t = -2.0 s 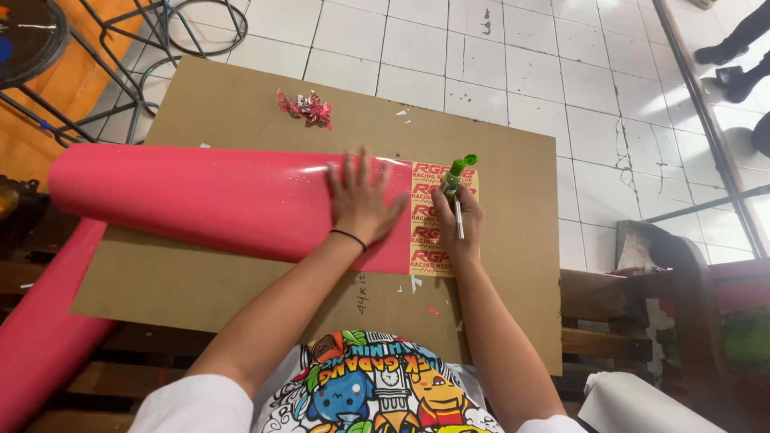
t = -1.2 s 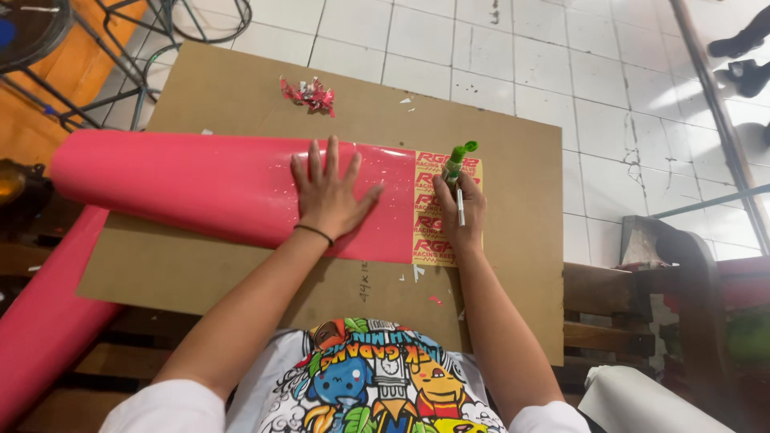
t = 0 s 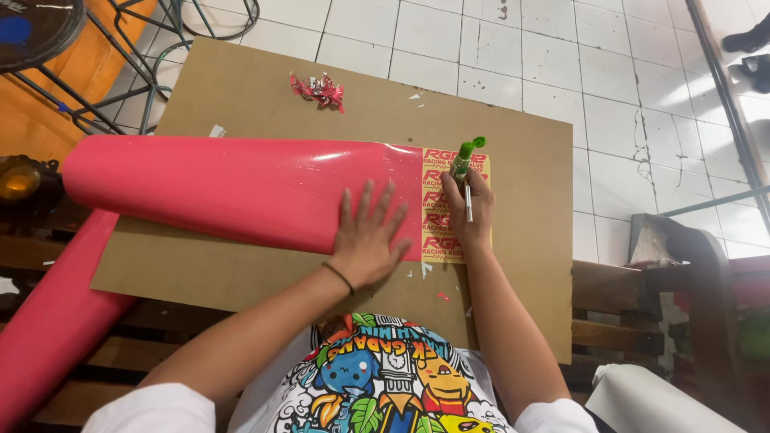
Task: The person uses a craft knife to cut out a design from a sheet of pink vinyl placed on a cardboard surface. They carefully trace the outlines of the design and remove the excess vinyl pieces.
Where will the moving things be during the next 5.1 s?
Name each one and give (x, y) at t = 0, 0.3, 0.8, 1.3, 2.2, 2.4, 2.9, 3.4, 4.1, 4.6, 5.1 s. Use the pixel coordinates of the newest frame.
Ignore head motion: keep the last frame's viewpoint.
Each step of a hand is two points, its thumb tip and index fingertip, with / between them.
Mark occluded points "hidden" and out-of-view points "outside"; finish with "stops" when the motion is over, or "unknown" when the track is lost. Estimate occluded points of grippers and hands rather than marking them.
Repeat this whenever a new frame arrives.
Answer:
left hand: (414, 240)/(406, 206) (399, 238)/(372, 200) (436, 292)/(421, 243) (430, 295)/(413, 250) (384, 171)/(354, 142) (422, 189)/(408, 157) (437, 195)/(421, 162) (424, 262)/(415, 214) (379, 208)/(353, 178) (433, 171)/(407, 139) (430, 272)/(420, 230)

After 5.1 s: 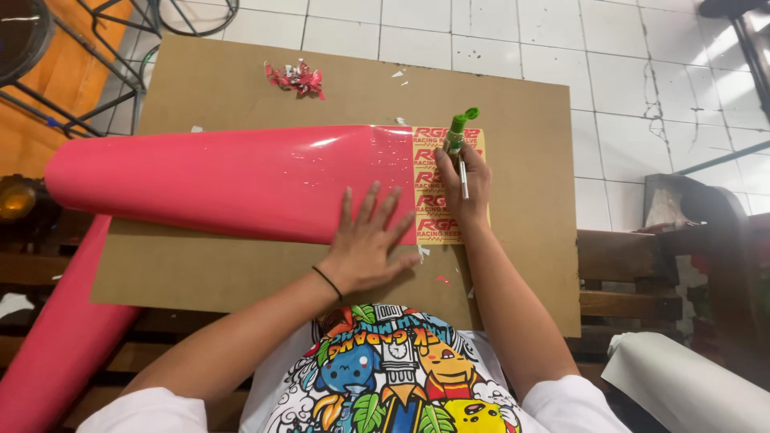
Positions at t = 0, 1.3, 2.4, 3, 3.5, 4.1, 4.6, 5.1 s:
left hand: (425, 259)/(413, 215) (420, 216)/(412, 180) (411, 282)/(377, 228) (376, 235)/(340, 198) (417, 161)/(398, 137) (425, 164)/(402, 135) (397, 161)/(373, 135) (384, 163)/(353, 133)

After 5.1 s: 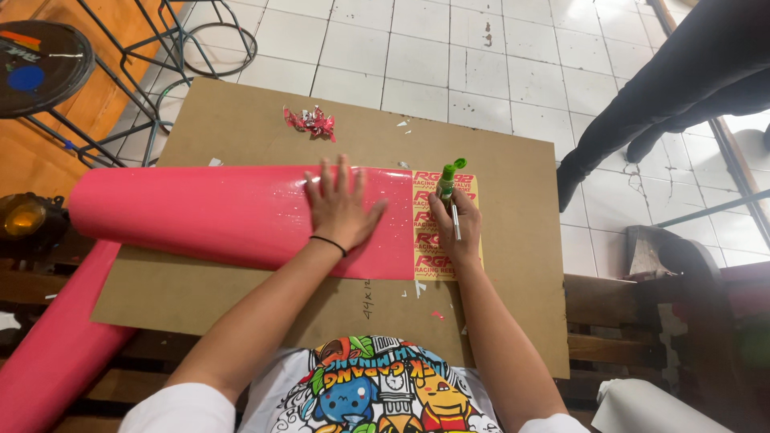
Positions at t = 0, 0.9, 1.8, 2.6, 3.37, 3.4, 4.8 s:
small green flip-cap bottle: (446, 183) (440, 190) (437, 190) (405, 330) (386, 321) stops
silver craft knife: (456, 220) (455, 229) (453, 230) (507, 216) (463, 282) (462, 282) (460, 302)
left hand: (388, 200)/(361, 172) (441, 202)/(434, 142) (440, 204)/(440, 177) (410, 344)/(427, 317) (397, 245)/(396, 227) (397, 245)/(398, 230) (408, 293)/(409, 282)
right hand: (429, 195)/(436, 206) (427, 208)/(432, 211) (430, 206)/(430, 205) (490, 186)/(483, 180) (433, 264)/(434, 247) (434, 264)/(435, 249) (429, 293)/(427, 287)

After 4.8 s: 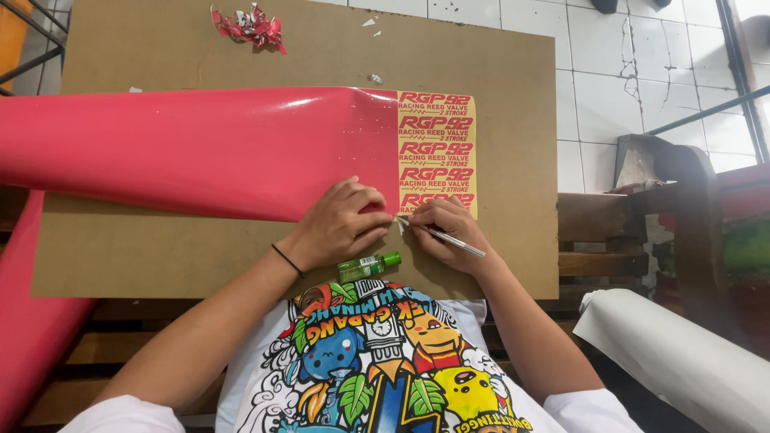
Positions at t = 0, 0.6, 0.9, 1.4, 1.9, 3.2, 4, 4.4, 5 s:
silver craft knife: (449, 238) (451, 229) (441, 226) (441, 228) (437, 240) (429, 236) stops
left hand: (390, 232)/(390, 220) (394, 212)/(385, 215) (388, 212)/(379, 213) (380, 213)/(373, 214) (377, 207)/(370, 208) (361, 202)/(356, 203) stops
right hand: (413, 231)/(411, 224) (419, 209)/(419, 195) (413, 208)/(415, 197) (412, 210)/(413, 203) (405, 221)/(403, 213) (402, 214)/(400, 209) (388, 218)/(385, 207) (390, 220)/(387, 210) (392, 220)/(390, 211)

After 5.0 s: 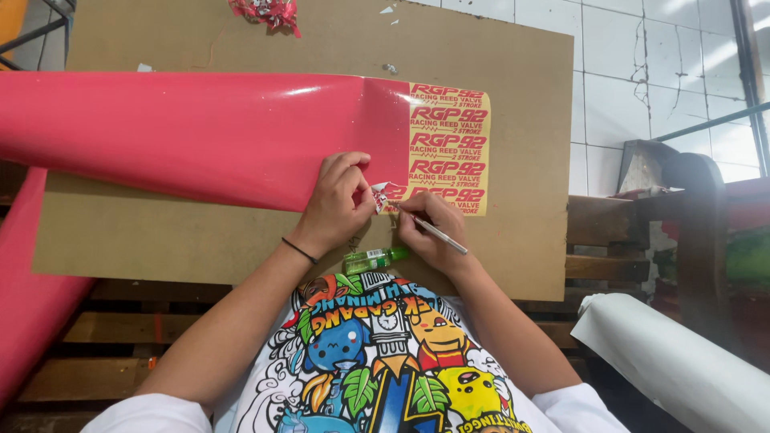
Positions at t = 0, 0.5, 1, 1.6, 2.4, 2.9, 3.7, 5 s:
silver craft knife: (436, 232) (435, 236) (435, 235) (430, 237) (424, 261) (440, 226) (435, 234) (433, 236)
right hand: (402, 215)/(401, 206) (401, 218)/(399, 212) (401, 217)/(399, 211) (398, 221)/(397, 216) (397, 229)/(384, 219) (408, 202)/(407, 187) (400, 220)/(401, 213) (399, 222)/(398, 215)

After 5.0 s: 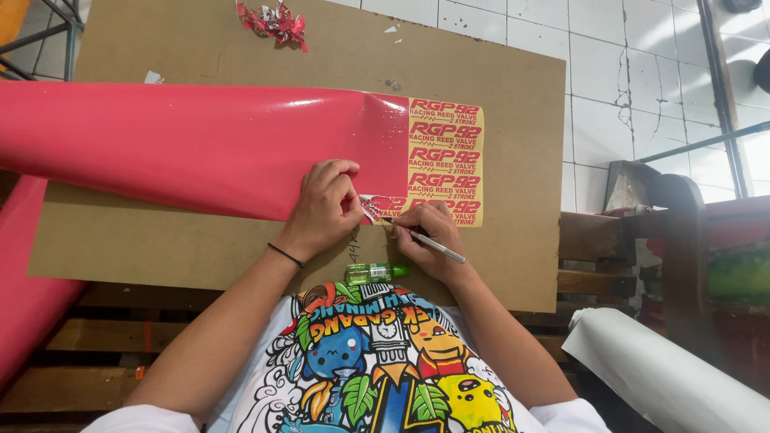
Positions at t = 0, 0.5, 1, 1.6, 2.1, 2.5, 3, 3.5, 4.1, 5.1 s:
right hand: (397, 229)/(397, 222) (401, 222)/(402, 219) (395, 229)/(395, 225) (388, 231)/(390, 223) (390, 233)/(392, 225) (390, 234)/(391, 227) (405, 217)/(407, 208) (408, 221)/(409, 216) (400, 219)/(401, 212) (397, 226)/(400, 219)

